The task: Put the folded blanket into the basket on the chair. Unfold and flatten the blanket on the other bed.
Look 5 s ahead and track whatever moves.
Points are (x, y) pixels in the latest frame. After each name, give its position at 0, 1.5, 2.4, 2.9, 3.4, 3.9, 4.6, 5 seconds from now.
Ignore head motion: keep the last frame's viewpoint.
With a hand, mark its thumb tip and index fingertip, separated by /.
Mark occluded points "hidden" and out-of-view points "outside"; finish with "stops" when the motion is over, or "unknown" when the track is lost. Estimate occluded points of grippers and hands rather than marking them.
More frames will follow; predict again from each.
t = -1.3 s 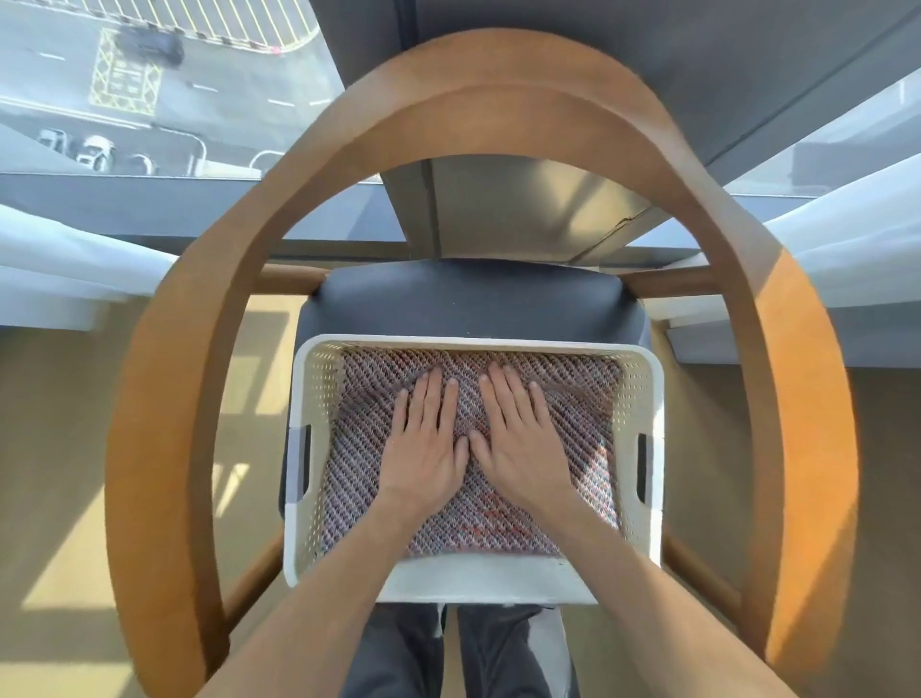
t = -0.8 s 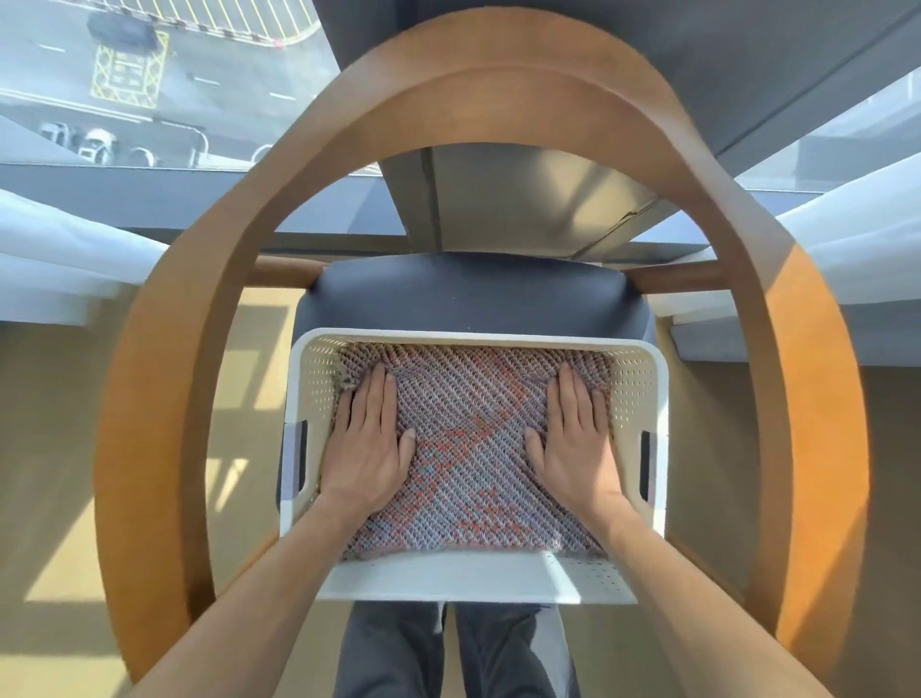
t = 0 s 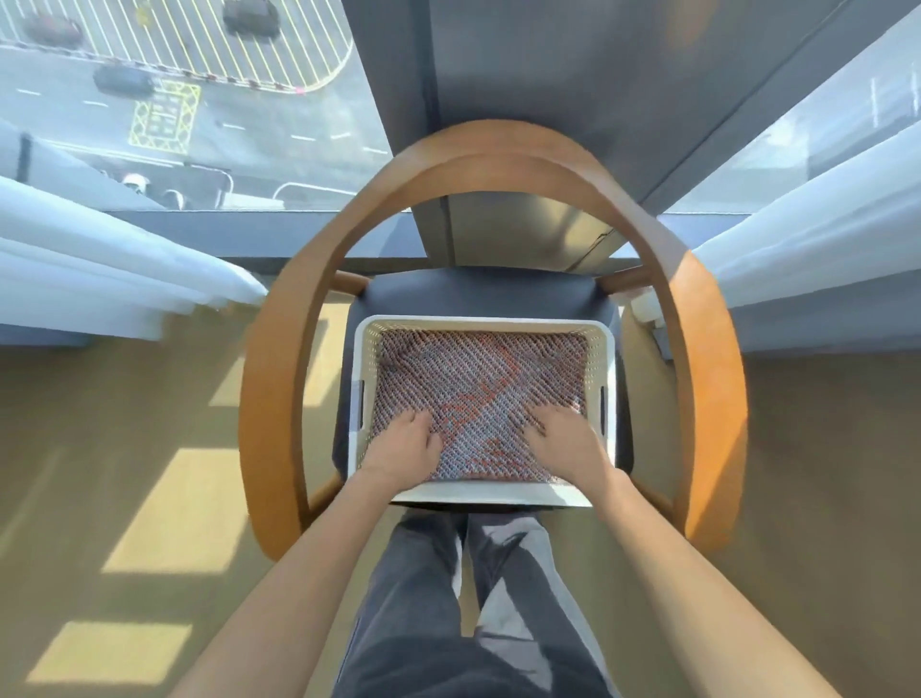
left hand: (435, 431)/(429, 428) outside outside outside outside outside outside outside
right hand: (531, 423)/(533, 406) outside outside outside outside outside outside outside

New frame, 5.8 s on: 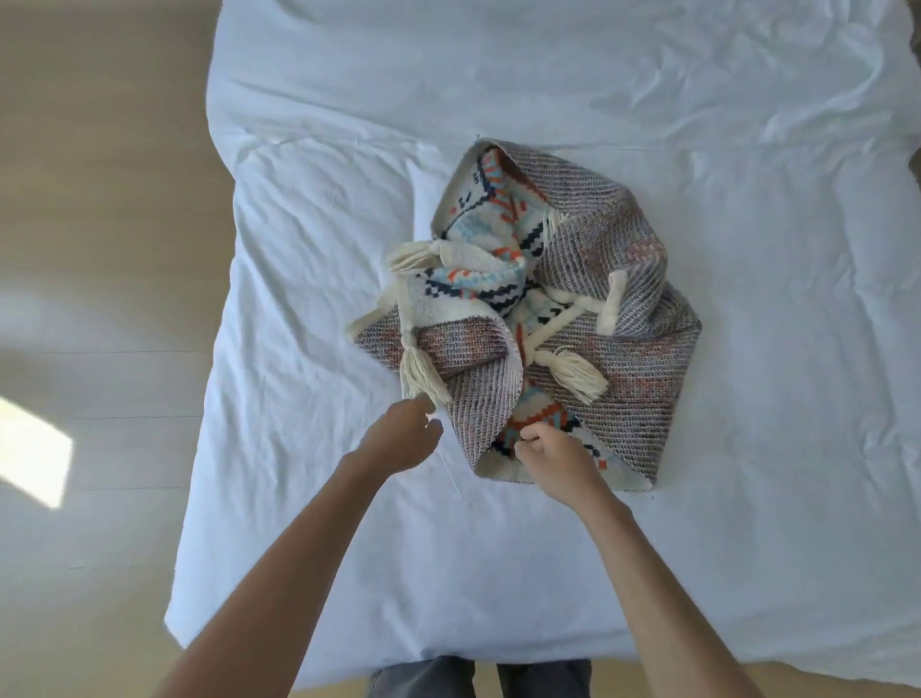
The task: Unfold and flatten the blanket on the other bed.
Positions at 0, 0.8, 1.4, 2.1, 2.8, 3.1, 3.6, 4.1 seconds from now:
patterned knit blanket with tassels: (535, 317) (536, 311) (503, 343) (492, 354) (491, 346) (503, 359) (514, 358) (499, 344)
left hand: (432, 418)/(429, 406) (387, 352)/(402, 334) (226, 626)/(251, 567) (252, 588)/(254, 560) (454, 514)/(457, 482) (477, 530)/(469, 495) (574, 514)/(561, 488) (576, 475)/(566, 454)
right hand: (519, 440)/(518, 432) (500, 391)/(511, 355) (438, 514)/(425, 510) (428, 542)/(407, 522) (589, 483)/(574, 475) (675, 516)/(663, 510) (638, 459)/(616, 448) (585, 406)/(565, 383)

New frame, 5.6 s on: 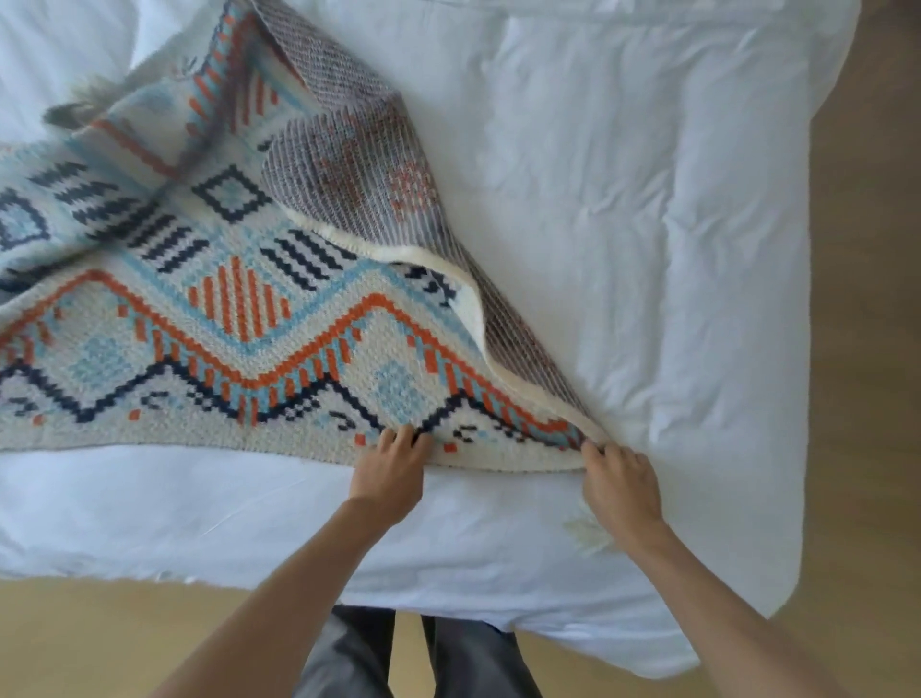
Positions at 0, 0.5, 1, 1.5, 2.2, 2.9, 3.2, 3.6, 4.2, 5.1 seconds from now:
patterned knit blanket with tassels: (223, 245) (238, 241) (240, 237) (224, 233) (262, 225) (284, 222) (288, 225) (301, 218) (301, 233) (310, 226)
left hand: (411, 456)/(424, 433) (421, 469)/(443, 451) (441, 447)/(457, 425) (349, 280)/(337, 253) (519, 132)/(500, 82) (422, 83)/(415, 5) (445, 65)/(446, 53) (482, 117)/(488, 76) (481, 126)/(489, 85) (570, 344)/(608, 327)
right hand: (611, 491)/(605, 468) (617, 537)/(606, 509) (628, 524)/(633, 489) (440, 334)/(424, 309) (606, 208)/(609, 201) (505, 140)/(512, 122) (623, 70)/(624, 71) (578, 83)/(571, 76) (596, 91)/(619, 62) (596, 469)/(611, 472)

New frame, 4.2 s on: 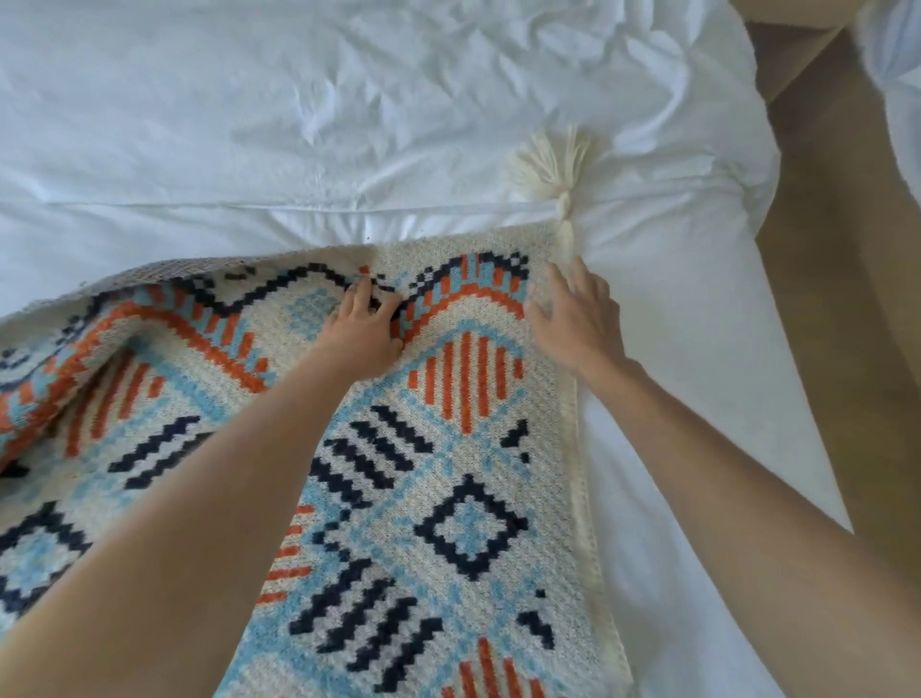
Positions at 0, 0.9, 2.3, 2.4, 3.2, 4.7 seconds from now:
patterned knit blanket with tassels: (158, 518) (129, 596) (73, 586) (73, 586) (134, 559) outside
left hand: (397, 337)/(399, 286) (574, 682)/(621, 634) outside outside outside outside
right hand: (535, 296)/(554, 256) outside outside outside outside outside

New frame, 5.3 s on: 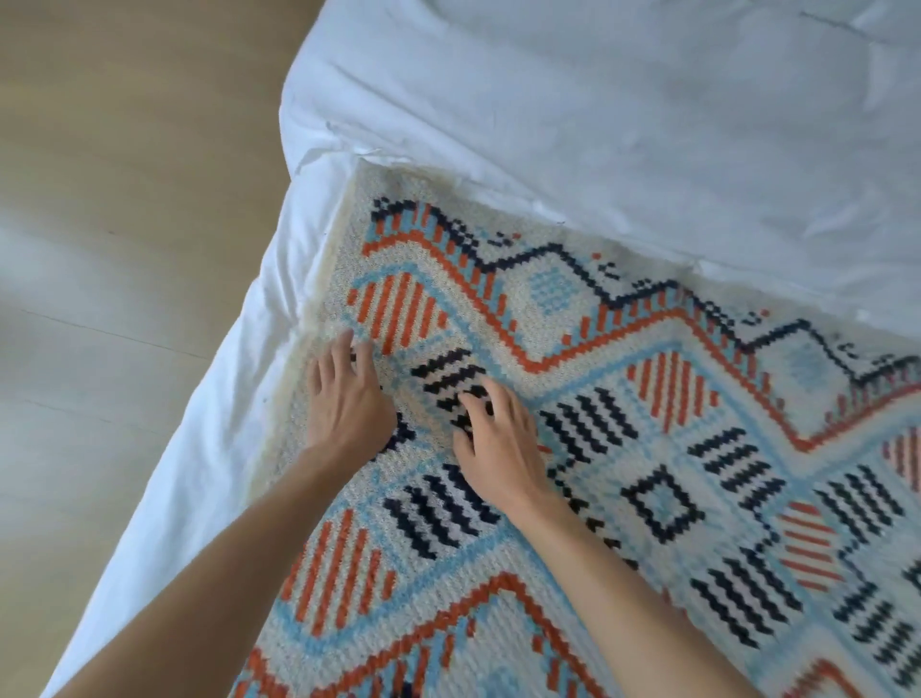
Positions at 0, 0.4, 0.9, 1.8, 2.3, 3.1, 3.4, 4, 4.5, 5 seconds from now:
patterned knit blanket with tassels: (648, 504) (648, 504) (648, 504) (777, 582) (792, 603) (596, 536) (564, 538) (534, 526) (482, 511) (486, 505)
left hand: (368, 393)/(366, 335) (532, 600)/(536, 549) outside outside outside (734, 676)/(737, 640) (620, 662)/(637, 614) (445, 628)/(477, 571) (238, 564)/(283, 526) (213, 569)/(260, 523)
right hand: (461, 427)/(463, 394) (647, 639)/(642, 600) outside outside outside outside outside outside outside outside

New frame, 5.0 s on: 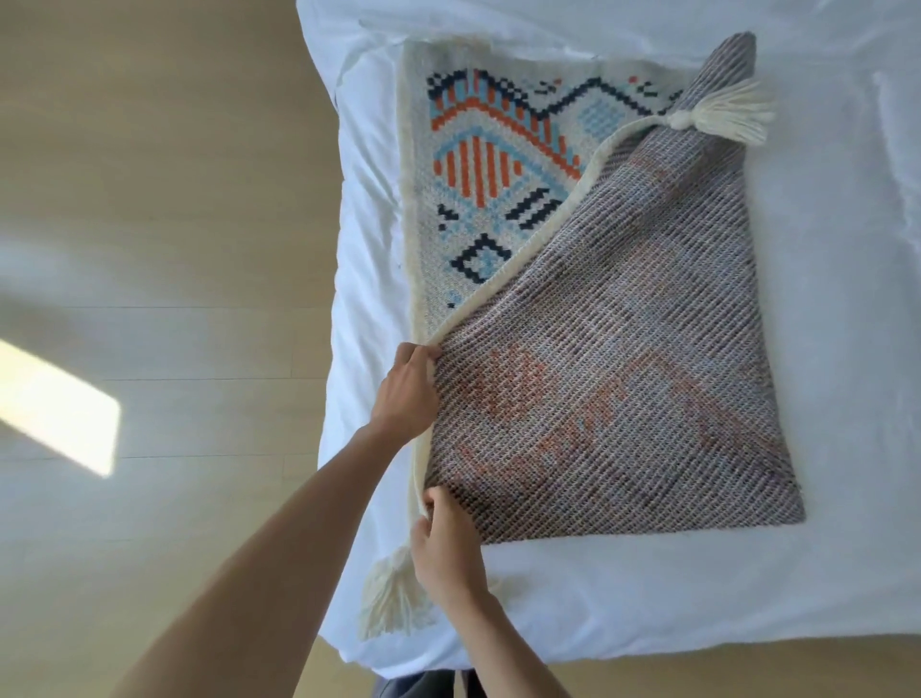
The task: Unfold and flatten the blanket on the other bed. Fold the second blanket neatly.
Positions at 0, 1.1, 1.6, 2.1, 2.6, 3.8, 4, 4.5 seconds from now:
left hand: (419, 383)/(437, 349) (359, 591)/(357, 572) (77, 685)/(80, 688) outside outside outside outside (584, 108)/(628, 120)
right hand: (423, 510)/(417, 494) (499, 586)/(491, 576) (291, 667)/(294, 644) (23, 608)/(65, 592) (100, 272)/(103, 298) (385, 88)/(387, 115) (432, 119)/(433, 134) (529, 181)/(550, 198)

